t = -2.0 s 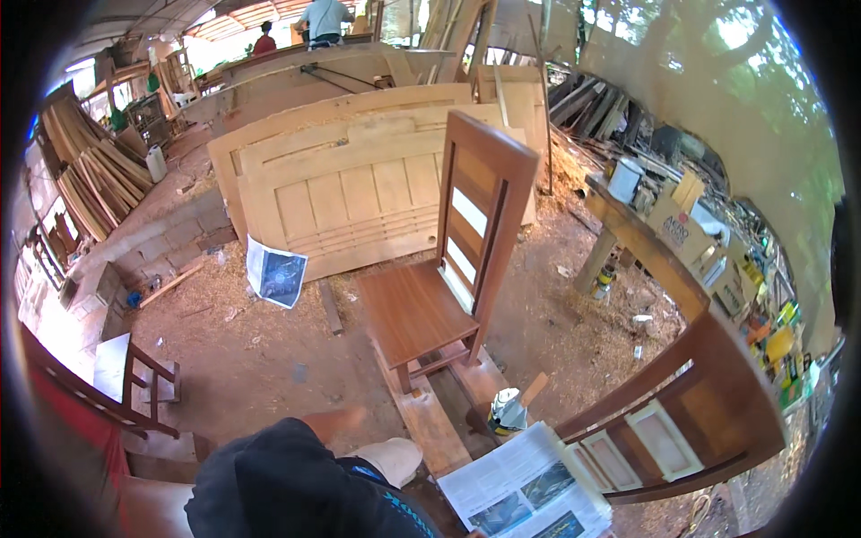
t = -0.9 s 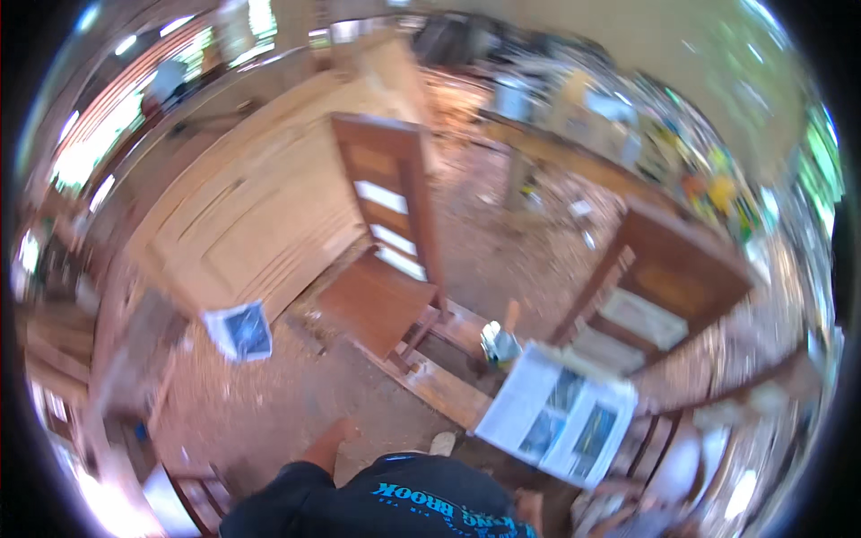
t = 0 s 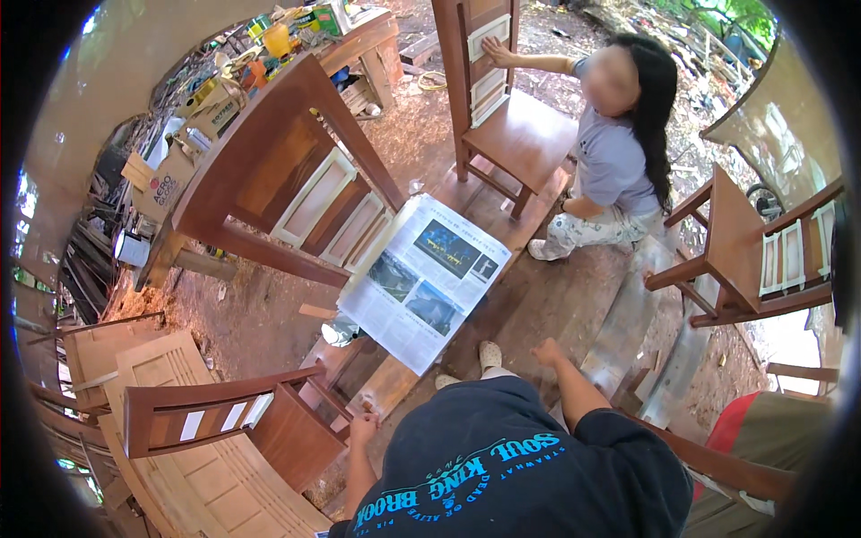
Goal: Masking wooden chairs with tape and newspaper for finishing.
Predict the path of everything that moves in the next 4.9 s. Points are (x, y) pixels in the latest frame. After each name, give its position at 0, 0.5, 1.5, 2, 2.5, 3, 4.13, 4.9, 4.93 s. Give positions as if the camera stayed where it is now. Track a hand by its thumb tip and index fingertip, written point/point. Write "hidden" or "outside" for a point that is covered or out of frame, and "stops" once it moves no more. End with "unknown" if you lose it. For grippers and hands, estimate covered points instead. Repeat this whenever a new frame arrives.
left hand: (376, 407)/(377, 417) (391, 420)/(390, 430) (399, 451)/(400, 451) (334, 473)/(334, 473) (257, 439)/(258, 440) (249, 422)/(249, 421) (273, 423)/(274, 423) stops
right hand: (530, 344)/(536, 346) (522, 320)/(528, 323) (516, 327)/(522, 332) (488, 411)/(490, 409) (486, 461)/(495, 460) (473, 471)/(481, 471) (458, 454)/(465, 456) (488, 428)/(493, 428) (489, 426)/(494, 427)

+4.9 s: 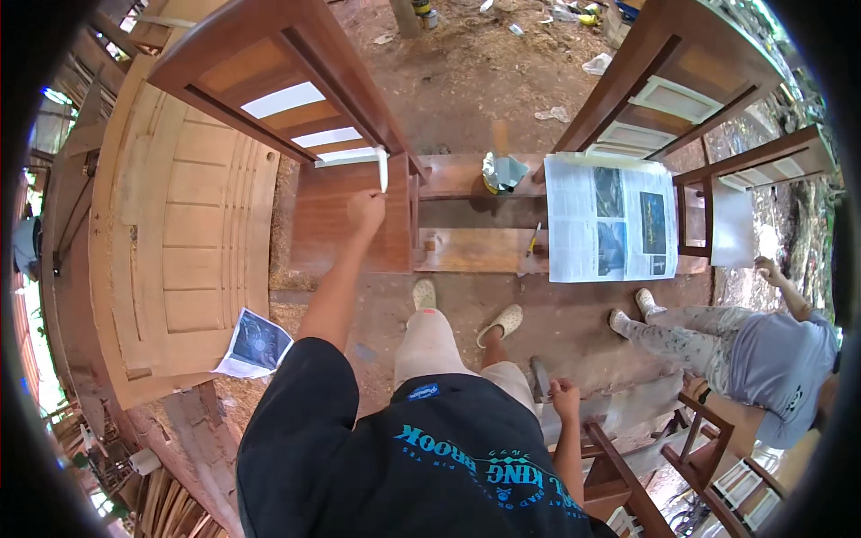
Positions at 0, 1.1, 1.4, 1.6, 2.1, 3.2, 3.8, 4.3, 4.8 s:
long strip of masking tape: (383, 171) (645, 347) (653, 338) (658, 332) (670, 318) (689, 225) (629, 164) (622, 140) (621, 139)
left hand: (383, 189)/(381, 189) (613, 359)/(620, 349) (631, 362)/(641, 355) (644, 358)/(660, 346) (616, 330)/(621, 289) (643, 212)/(636, 197) (598, 158)/(593, 153) (595, 139)/(590, 133) (596, 141)/(591, 135)
right hand: (552, 376)/(551, 379) (638, 354)/(646, 338) (648, 357)/(657, 344) (661, 361)/(665, 355) (722, 331)/(728, 326) (727, 241)/(728, 237) (659, 174)/(660, 172) (651, 148)/(655, 147) (651, 145)/(653, 145)

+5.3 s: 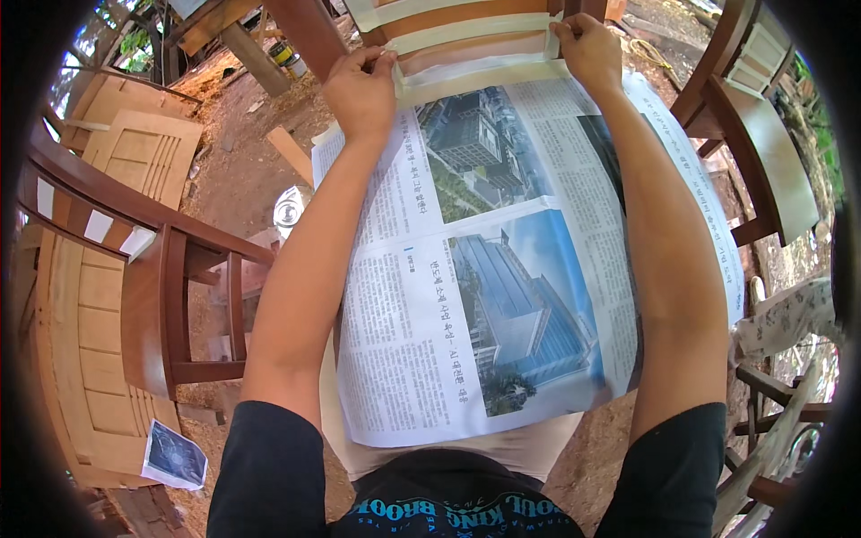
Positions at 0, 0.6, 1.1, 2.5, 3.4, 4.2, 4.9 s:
left hand: (391, 50)/(381, 49) (387, 49)/(377, 50) (392, 47)/(374, 47) (391, 47)/(366, 51) (406, 47)/(371, 73) (414, 45)/(380, 84) (390, 47)/(377, 80)
right hand: (554, 18)/(564, 21) (560, 20)/(570, 27) (560, 20)/(569, 27) (565, 23)/(569, 25) (555, 26)/(585, 34) (500, 21)/(537, 27) (567, 19)/(595, 36)

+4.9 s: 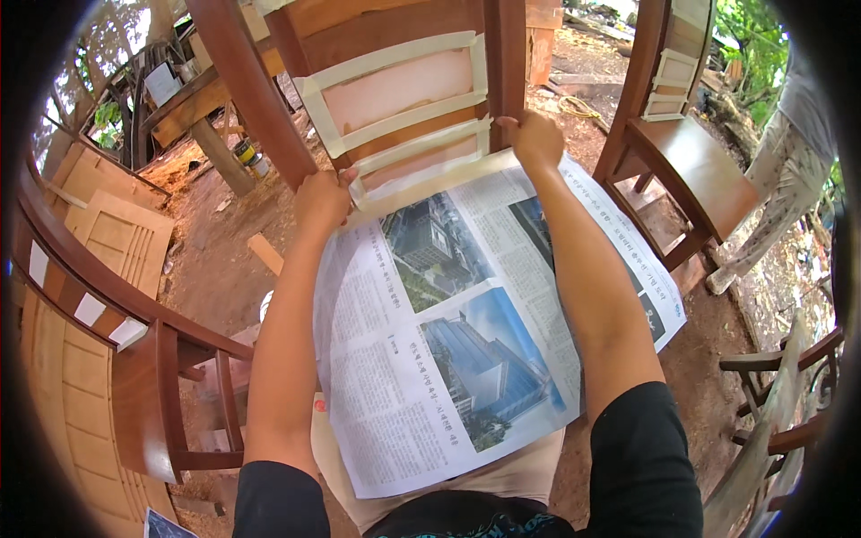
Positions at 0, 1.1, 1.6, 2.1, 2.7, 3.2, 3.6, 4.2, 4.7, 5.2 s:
short strip of masking tape: hidden hidden hidden hidden hidden (117, 339) (170, 278) (467, 102) (489, 113) (486, 138)
left hand: (353, 164)/(345, 194) (357, 165)/(342, 193) (361, 184)/(369, 172) (172, 286)/(172, 284) (133, 319)/(133, 316) (129, 330)/(131, 331) (121, 283)/(116, 283) (448, 70)/(447, 94) (475, 114)/(476, 121) (481, 149)/(475, 153)
right hand: (494, 116)/(519, 124) (479, 134)/(493, 139) (494, 145)/(505, 141) (505, 141)/(516, 138) (524, 147)/(529, 145) (509, 146)/(516, 146) (503, 149)/(509, 149) (501, 89)/(501, 89) (500, 101)/(505, 98) (499, 119)/(499, 114)

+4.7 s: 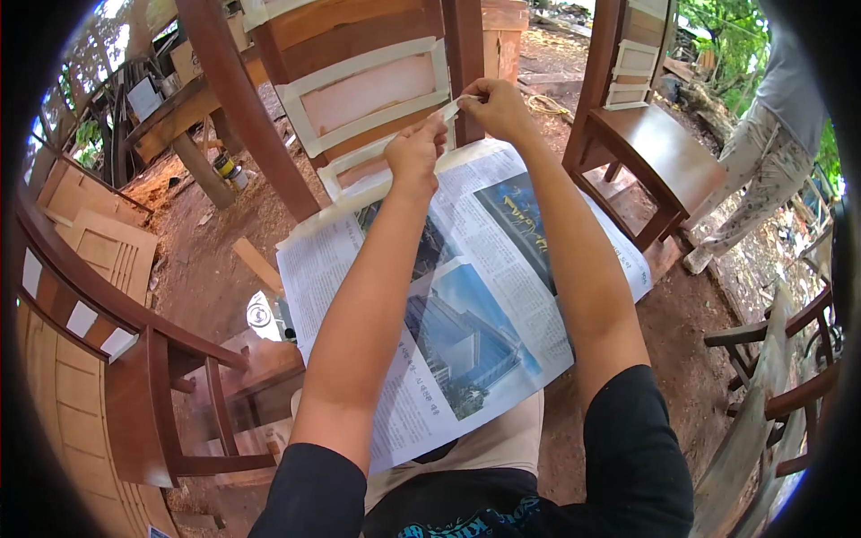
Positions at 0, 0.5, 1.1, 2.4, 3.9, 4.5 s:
short strip of masking tape: (451, 109) (450, 133) (455, 126) (451, 132) stops
left hand: (438, 110)/(439, 116) (446, 144)/(441, 148) (432, 141)/(426, 144) (450, 150)/(443, 147) (440, 153)/(422, 154) (446, 146)/(422, 151)
right hand: (460, 97)/(465, 94) (461, 115)/(461, 110) (462, 101)/(464, 95) (460, 120)/(453, 113) (458, 123)/(449, 118) (455, 122)/(446, 119)

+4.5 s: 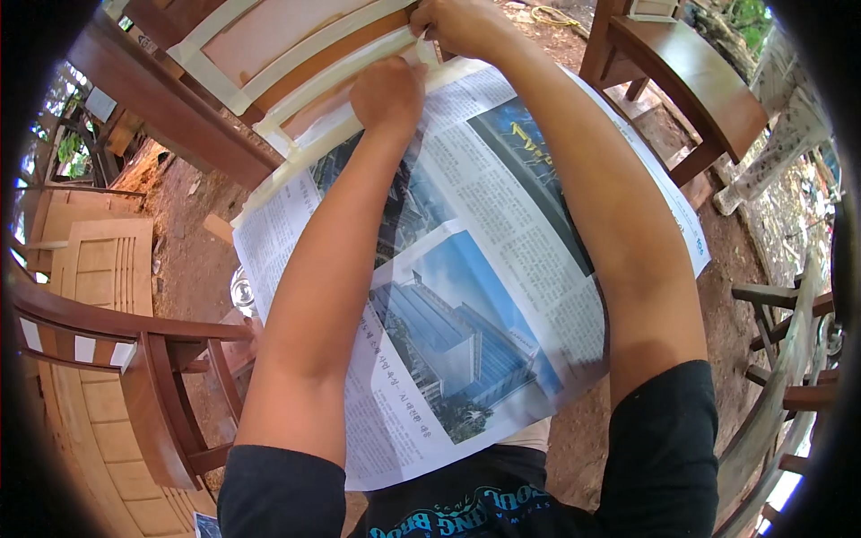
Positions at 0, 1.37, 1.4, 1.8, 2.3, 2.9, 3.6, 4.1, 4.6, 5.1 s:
short strip of masking tape: (426, 51) (427, 54) (425, 54) (426, 54) (420, 56) (408, 55) (423, 45) (424, 49) (430, 45) (432, 57)
right hand: (434, 32)/(421, 30) (418, 35)/(428, 31) (419, 35)/(428, 31) (419, 36)/(428, 31) (413, 39)/(423, 24) (404, 54)/(436, 38) outside (419, 47)/(455, 31) (412, 8)/(457, 17) (420, 32)/(459, 49)

